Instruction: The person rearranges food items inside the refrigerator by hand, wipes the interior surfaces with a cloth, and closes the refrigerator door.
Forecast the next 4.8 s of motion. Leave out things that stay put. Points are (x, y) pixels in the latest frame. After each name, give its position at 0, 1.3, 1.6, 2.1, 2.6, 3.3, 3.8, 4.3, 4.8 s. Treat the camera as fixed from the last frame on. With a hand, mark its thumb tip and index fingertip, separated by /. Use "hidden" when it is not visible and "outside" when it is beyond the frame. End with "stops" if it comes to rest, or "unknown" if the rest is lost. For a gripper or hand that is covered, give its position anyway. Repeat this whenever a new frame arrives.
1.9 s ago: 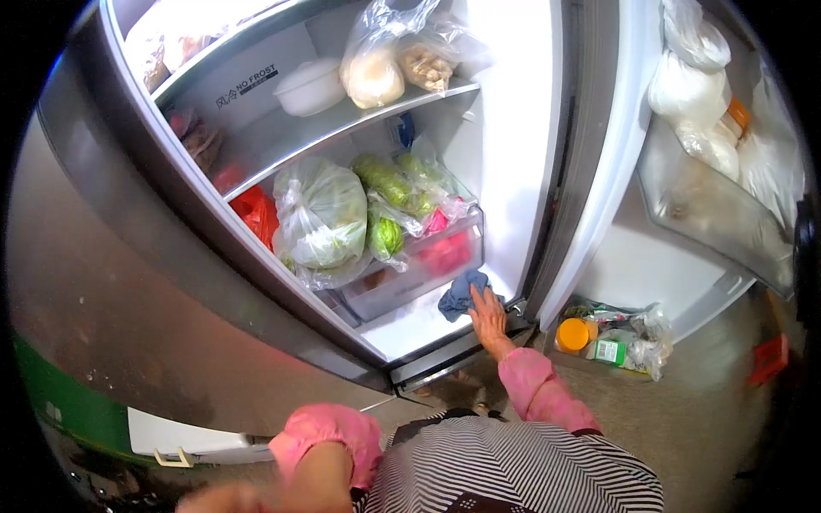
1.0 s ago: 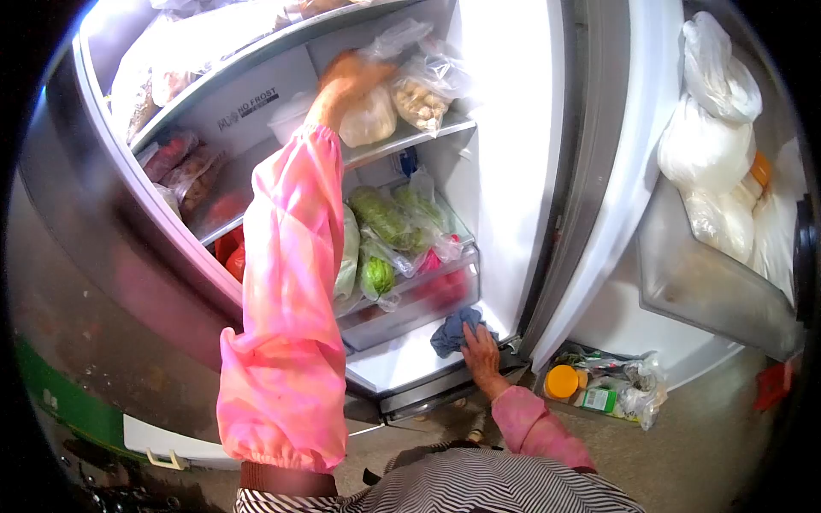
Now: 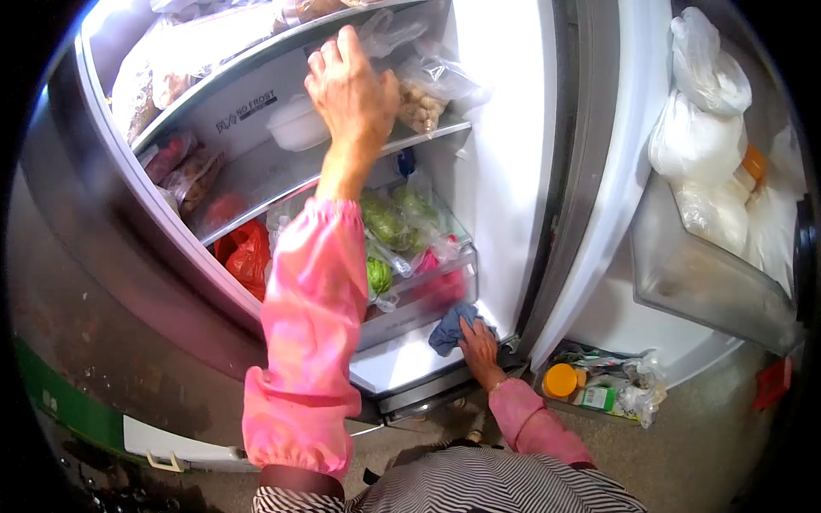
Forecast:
clear zip bag of peanuts: (425, 97) (429, 90) (415, 86) (416, 91) (388, 58) (401, 49) (416, 62) (286, 134) (252, 160)
left hand: (381, 68)/(357, 27) (426, 83)/(428, 75) (403, 26)/(391, 19) (414, 65)/(392, 62) (346, 36)/(345, 39) (362, 30)/(363, 36) (370, 44)/(383, 45) (231, 145)/(238, 138) (227, 186)/(231, 186)

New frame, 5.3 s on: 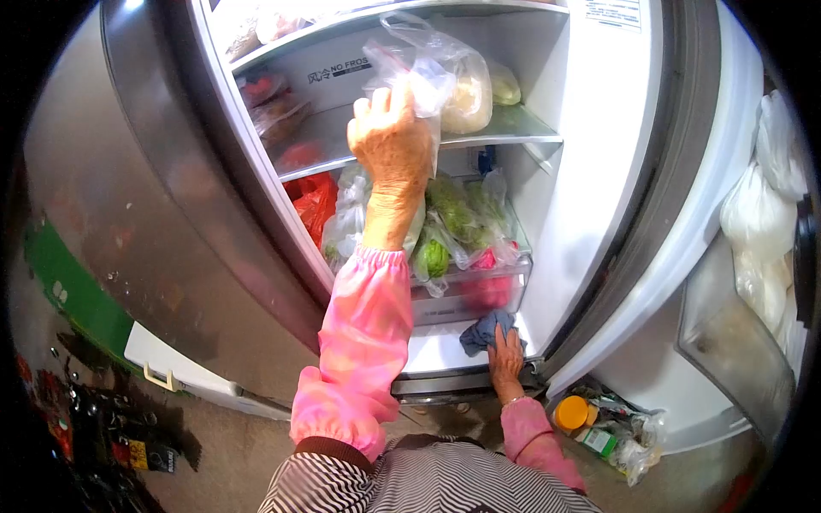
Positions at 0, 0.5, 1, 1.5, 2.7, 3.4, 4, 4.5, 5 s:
blue cloth: (485, 331) (485, 331) (486, 331) (486, 331) (487, 331) (488, 331) (489, 326) (449, 362) (440, 339)
clear zip bag of peanuts: (418, 90) (378, 104) (351, 102) (347, 86) (344, 106) (344, 106) hidden hidden hidden
left hand: (406, 112)/(402, 82) (353, 111)/(347, 86) (329, 91)/(324, 79) (355, 111)/(337, 102) (502, 132)/(505, 109) (478, 147)/(465, 132) (337, 413)/(330, 397) (308, 338)/(251, 316) (310, 343)/(253, 314)
right hand: (491, 351)/(500, 324) (491, 350)/(501, 324) (490, 349)/(500, 324) (490, 349)/(501, 324) (491, 348)/(501, 324) (490, 347)/(501, 324) (493, 339)/(501, 318) (462, 375)/(463, 355) (428, 352)/(447, 326)

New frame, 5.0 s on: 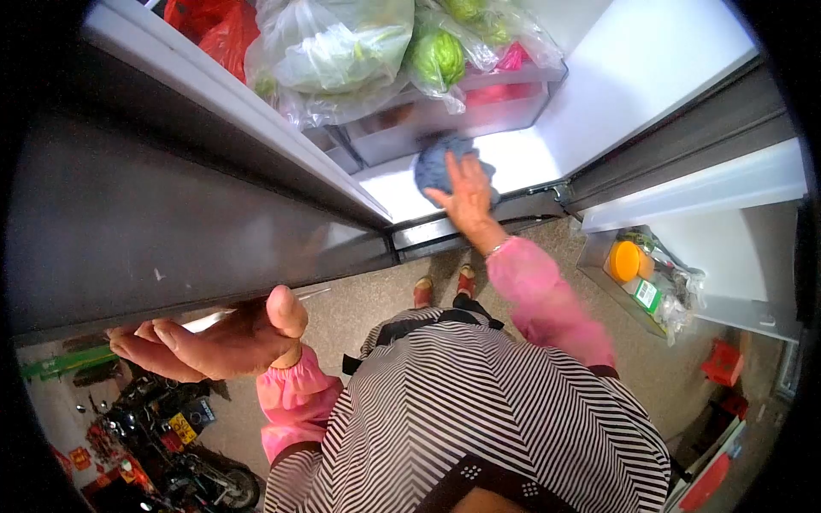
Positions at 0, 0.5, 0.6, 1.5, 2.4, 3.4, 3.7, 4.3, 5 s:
blue cloth: (445, 169) (434, 160) (471, 148) (402, 180) (517, 140) (395, 179) (496, 146) (505, 155) (435, 214)
left hand: (288, 296)/(149, 321) (282, 287)/(152, 322) (281, 286)/(151, 323) (288, 287)/(155, 324) (283, 286)/(157, 327) (283, 286)/(156, 326) (287, 284)/(158, 324) (286, 283)/(166, 330) (287, 292)/(186, 321)
right hand: (432, 189)/(452, 151) (448, 178)/(445, 154) (479, 170)/(482, 145) (418, 196)/(405, 171) (521, 157)/(530, 133) (413, 195)/(405, 169) (501, 163)/(506, 141) (511, 176)/(518, 150) (440, 232)/(450, 207)

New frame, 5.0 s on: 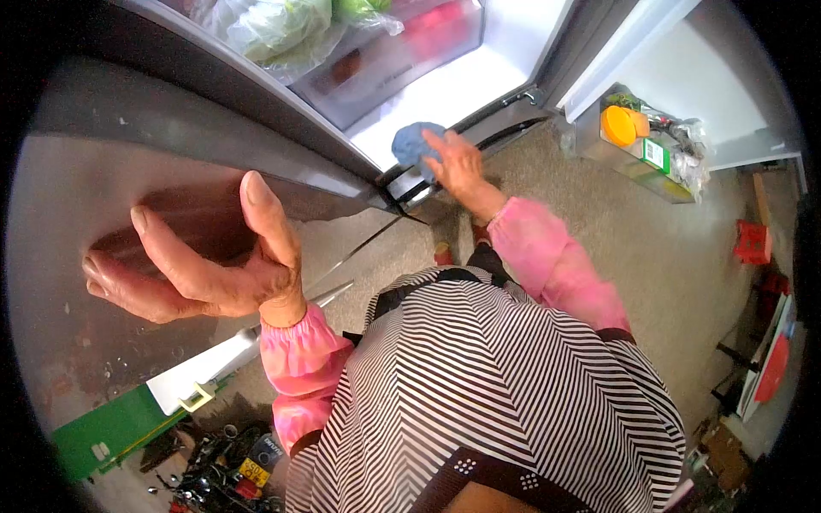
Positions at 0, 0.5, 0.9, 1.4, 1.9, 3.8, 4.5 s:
blue cloth: (416, 146) (347, 151) (419, 223) (476, 231) (383, 165) hidden (405, 205)
left hand: (248, 171)/(137, 206) (241, 170)/(133, 205) (251, 164)/(130, 198) (215, 187)/(110, 228) (209, 203)/(117, 231) (225, 219)/(159, 217) (217, 218)/(149, 221)
right hand: (427, 162)/(428, 134) (369, 178)/(366, 129) (427, 231)/(422, 207) (483, 240)/(476, 219) (422, 188)/(392, 130) unknown

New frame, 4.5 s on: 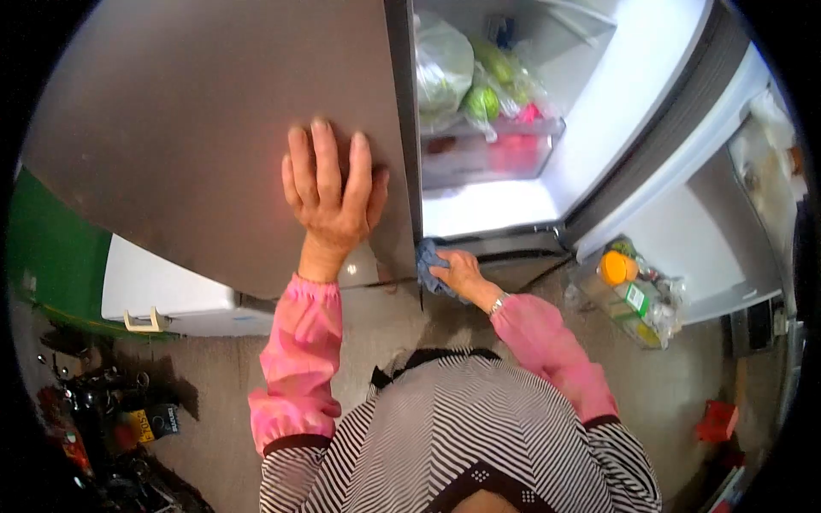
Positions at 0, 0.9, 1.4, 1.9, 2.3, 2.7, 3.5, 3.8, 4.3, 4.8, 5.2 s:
blue cloth: (434, 268) (430, 221) (440, 295) (482, 193) (437, 205) (452, 264) (475, 196) (458, 231) (518, 316) (538, 296) (542, 207)
left hand: (382, 170)/(361, 136) (400, 168)/(374, 132) (397, 170)/(374, 130) (399, 168)/(370, 129) (399, 167)/(373, 129) (402, 166)/(374, 126) (404, 167)/(377, 129) (405, 164)/(381, 127) (409, 164)/(390, 130) stops
right hand: (436, 269)/(439, 250) (429, 233)/(436, 216) (442, 299)/(444, 288) (480, 199)/(487, 186) (444, 215)/(440, 210) (461, 270)/(462, 252) (478, 210)/(476, 196) (464, 254)/(460, 235) (521, 324)/(529, 312) (542, 302)/(550, 288) (542, 212)/(555, 202)

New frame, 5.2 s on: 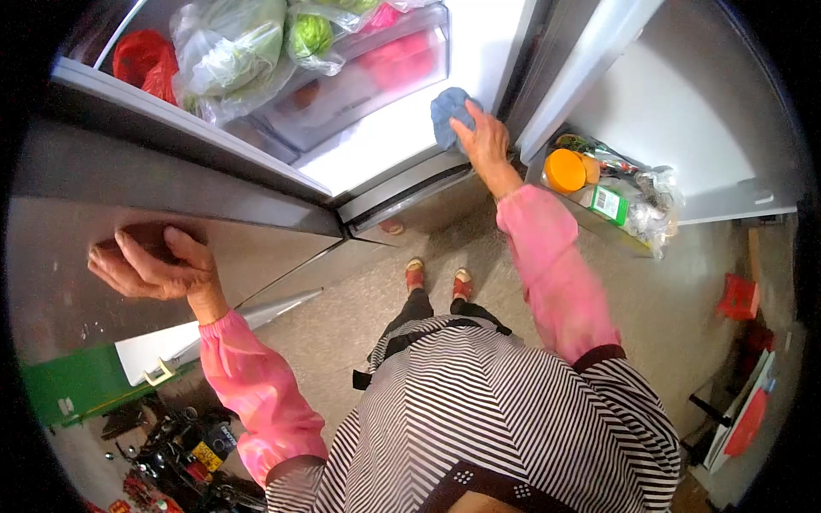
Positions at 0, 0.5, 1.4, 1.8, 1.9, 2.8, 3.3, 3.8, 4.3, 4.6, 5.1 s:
blue cloth: (452, 115) (399, 160) (381, 118) (343, 169) (340, 157) (434, 135) (454, 226) (402, 188) (437, 230) (477, 169) (448, 174)
right hand: (452, 122)/(468, 104) (400, 174)/(405, 153) (385, 139)/(383, 120) (355, 188)/(345, 169) (351, 169)/(341, 145) (434, 152)/(436, 131) (457, 230)/(468, 213) (396, 204)/(403, 184) (436, 234)/(447, 221) (476, 164)/(486, 160) (439, 174)/(453, 161)

